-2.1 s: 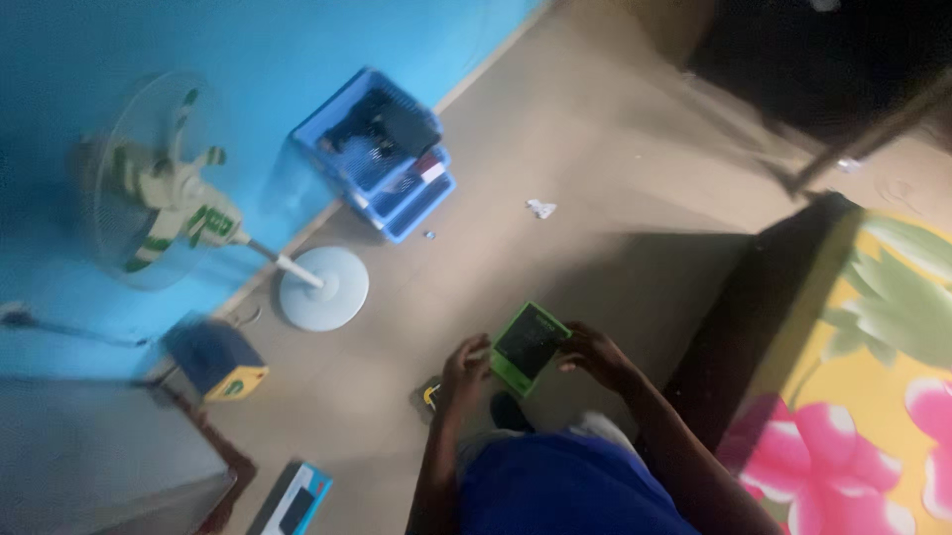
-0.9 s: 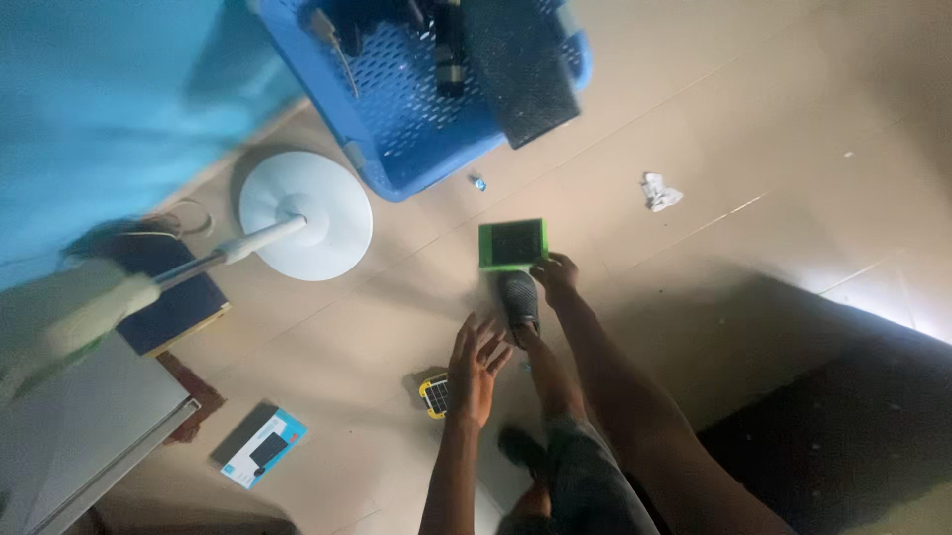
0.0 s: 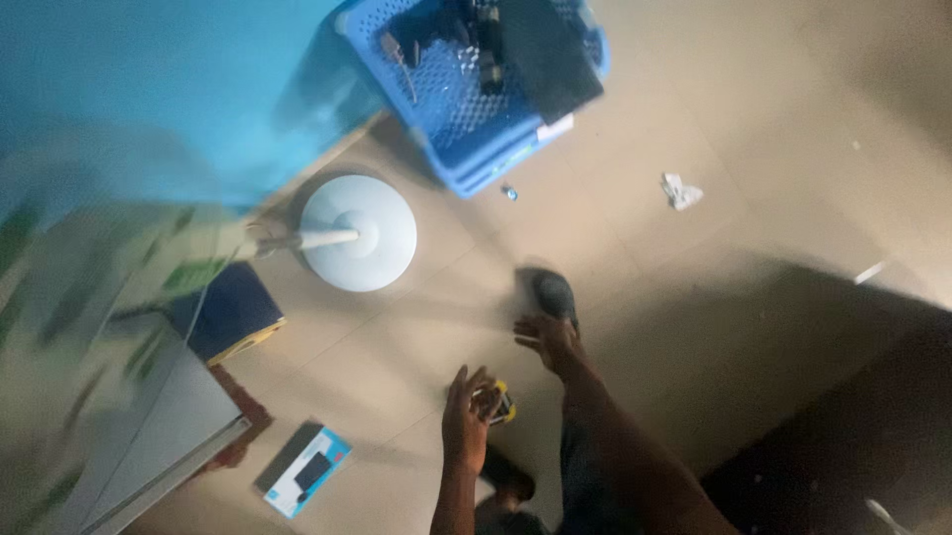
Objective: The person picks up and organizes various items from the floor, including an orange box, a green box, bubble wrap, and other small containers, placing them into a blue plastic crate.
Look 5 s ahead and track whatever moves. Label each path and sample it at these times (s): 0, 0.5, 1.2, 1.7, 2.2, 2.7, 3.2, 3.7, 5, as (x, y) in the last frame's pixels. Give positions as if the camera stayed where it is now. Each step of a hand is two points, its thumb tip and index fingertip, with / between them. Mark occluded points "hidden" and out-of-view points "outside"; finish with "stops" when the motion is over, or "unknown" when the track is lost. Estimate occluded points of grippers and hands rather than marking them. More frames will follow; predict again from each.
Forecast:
green box: (526, 181) (514, 160) (514, 160) (514, 160) (514, 160) (514, 160) (514, 160) hidden hidden
yellow-framed solar lamp: (498, 401) (498, 401) (498, 401) (498, 401) (494, 416) (528, 472) (545, 362) (484, 136) (494, 27)
left hand: (467, 380)/(466, 367) outside outside (483, 438)/(472, 433) (484, 433)/(469, 424) (505, 478)/(486, 457) (471, 355)/(482, 343) (442, 196)/(448, 190) (617, 192)/(622, 211)
right hand: (550, 309)/(526, 317) (562, 508)/(543, 493) (532, 497)/(540, 487) (525, 425)/(526, 413) (510, 427)/(516, 412) (548, 451)/(552, 435) (566, 366)/(564, 355) (507, 180)/(519, 173) (732, 266)/(712, 258)

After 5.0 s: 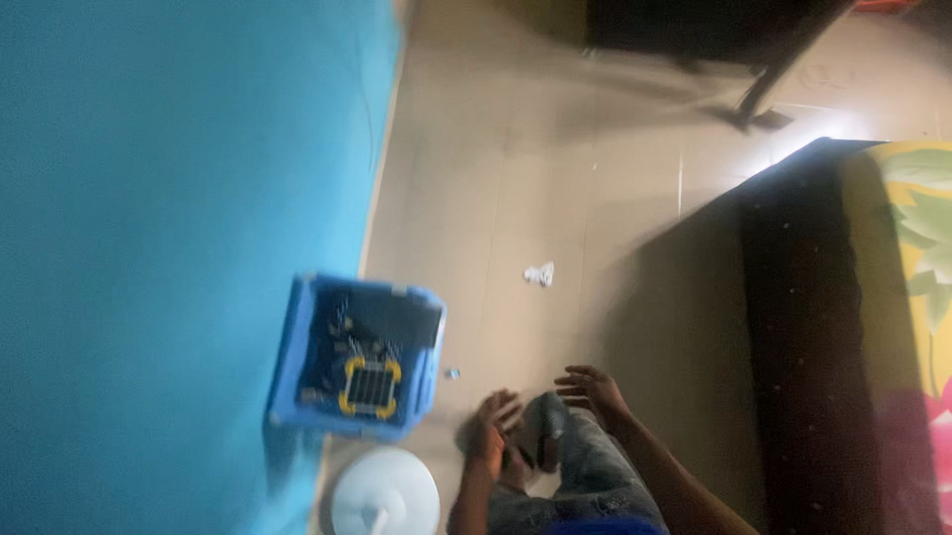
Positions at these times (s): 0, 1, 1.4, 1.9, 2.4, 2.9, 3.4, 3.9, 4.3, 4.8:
small yellow box: (772, 119) (772, 119) (772, 119) (772, 119) (772, 119) (772, 119) (772, 119) (793, 116) (848, 62) outside
left hand: (492, 397)/(505, 393) (649, 181)/(648, 188) (684, 98)/(686, 112) outside outside outside/(885, 6) (852, 49)/(837, 57) (829, 70)/(815, 77) (895, 15)/(877, 10) outside
right hand: (574, 371)/(567, 368) (720, 223)/(707, 222) (752, 165)/(744, 167) (824, 78)/(812, 83) (865, 49)/(849, 56) (843, 70)/(841, 80) (793, 101)/(793, 110) (802, 114)/(796, 117) (860, 64)/(863, 69) outside

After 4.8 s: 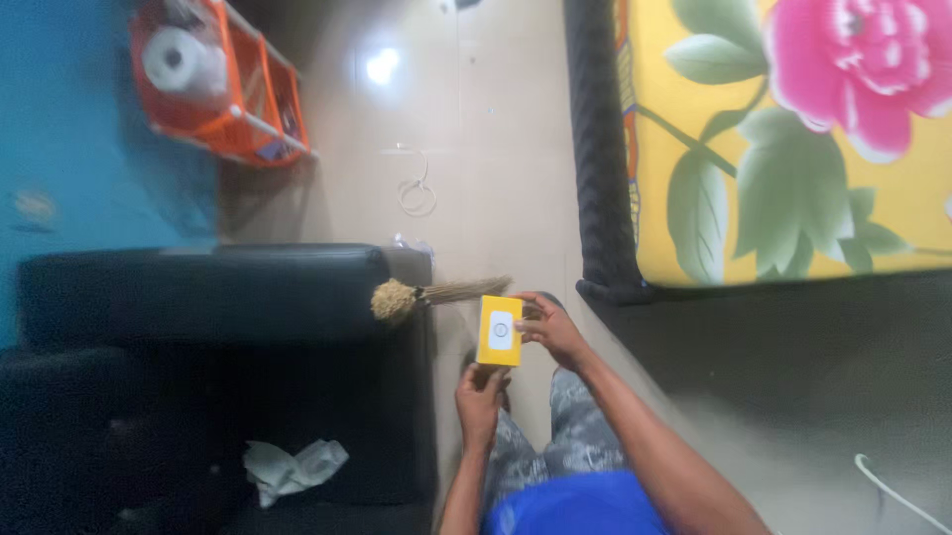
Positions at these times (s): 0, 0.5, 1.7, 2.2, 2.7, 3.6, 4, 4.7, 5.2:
small yellow box: (500, 330) (521, 378) (740, 339) (723, 355) (728, 412) outside outside outside outside
left hand: (503, 369)/(498, 361) (493, 391)/(488, 360) (706, 321)/(708, 310) (682, 334)/(697, 315) (705, 386)/(718, 371) outside outside outside outside
right hand: (515, 328)/(510, 300) (539, 360)/(527, 342) (769, 367)/(778, 356) (756, 403)/(764, 381) (740, 460)/(746, 440) outside outside outside outside

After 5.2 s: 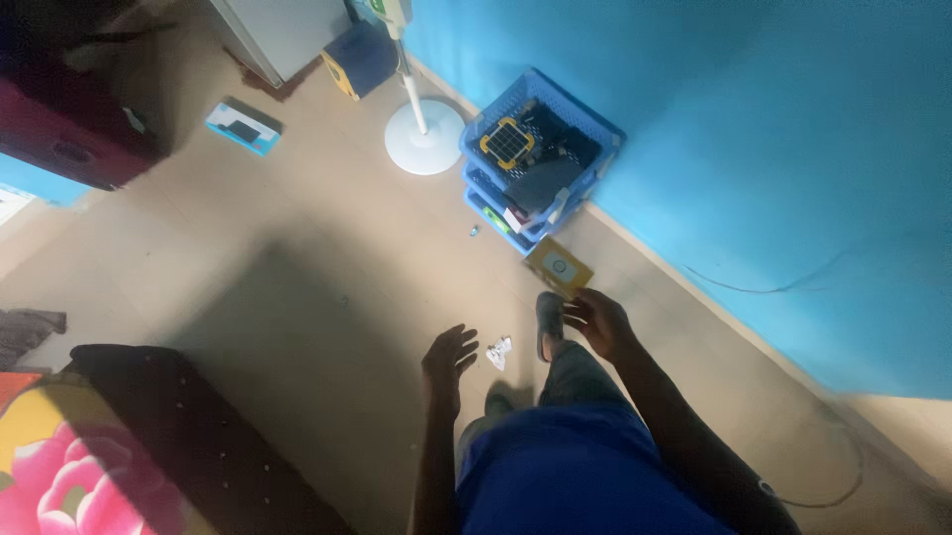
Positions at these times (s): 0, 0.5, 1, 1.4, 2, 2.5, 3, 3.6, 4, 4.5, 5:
small yellow box: (559, 267) (564, 180) (562, 147) (557, 143) (494, 183) (483, 214) (491, 216) (504, 208) (491, 189) stops
left hand: (455, 338)/(463, 328) (482, 222)/(490, 218) (519, 146)/(524, 150) (522, 148)/(522, 153) (493, 168)/(491, 174) (472, 208)/(470, 216) (466, 228)/(468, 238) (473, 232)/(475, 241) (466, 236)/(470, 241) (436, 293)/(441, 290) (402, 383)/(406, 373)
right hand: (583, 294)/(574, 294) (584, 187)/(579, 193) (568, 153)/(566, 160) (561, 150)/(560, 158) (505, 195)/(504, 201) (494, 229)/(490, 234) (499, 227)/(495, 233) (506, 212)/(500, 214) (488, 236)/(490, 243) (453, 258)/(456, 270) (399, 306)/(408, 318)

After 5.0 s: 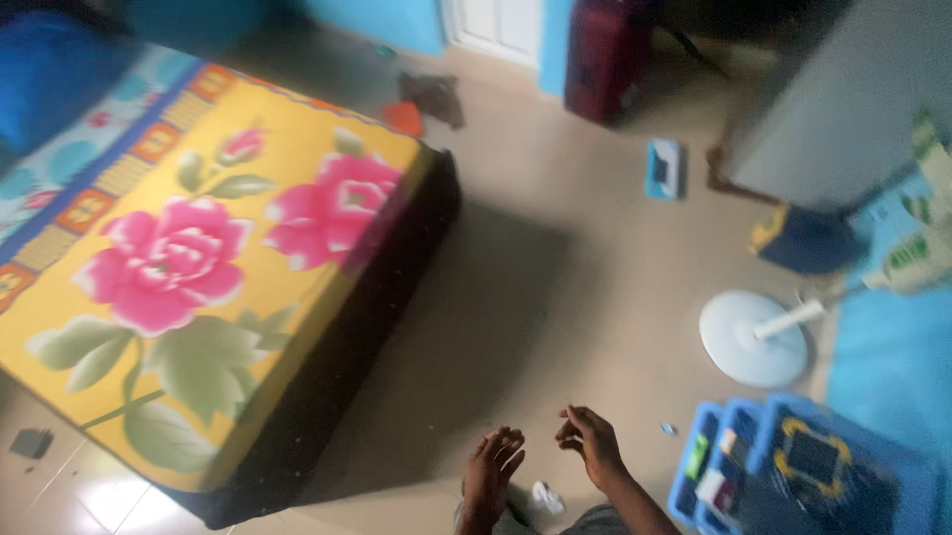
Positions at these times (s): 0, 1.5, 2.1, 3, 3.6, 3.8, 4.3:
left hand: (498, 432)/(507, 431) (455, 229)/(458, 230) (460, 148)/(464, 150) (441, 49)/(441, 51) (444, 3)/(445, 5) outside outside
right hand: (571, 406)/(561, 417) (530, 205)/(526, 212) (539, 140)/(534, 147) (517, 38)/(515, 45) outside/(493, 2) outside outside

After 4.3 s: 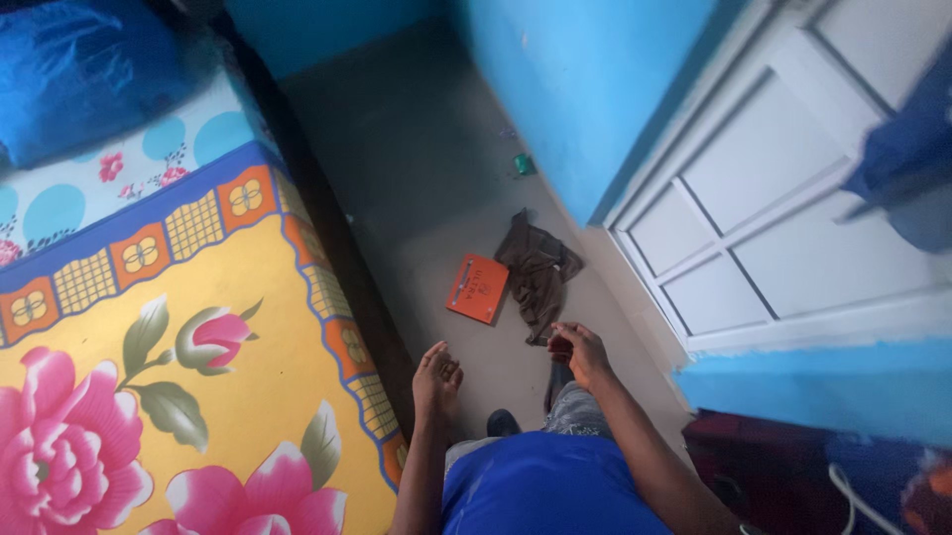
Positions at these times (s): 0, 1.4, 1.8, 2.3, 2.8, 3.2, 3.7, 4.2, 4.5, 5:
orange ULTRA box: (478, 288) (478, 288) (478, 288) (483, 289) (481, 296) (475, 282) (460, 253) (449, 191) (451, 170) (467, 160)
left hand: (441, 351)/(441, 344) (466, 286)/(467, 287) (468, 285)/(462, 284) (462, 289)/(450, 285) (466, 314)/(461, 313) (463, 299)/(456, 296) (432, 258)/(444, 262) (402, 201)/(428, 196) (395, 184)/(432, 169) (419, 171)/(436, 163)
right hand: (561, 327)/(555, 327) (514, 289)/(514, 289) (508, 297)/(507, 299) (504, 304)/(506, 302) (508, 298)/(509, 292) (505, 287)/(504, 278) (494, 250)/(491, 242) (483, 176)/(484, 165) (490, 153)/(486, 144) (506, 137)/(501, 125)

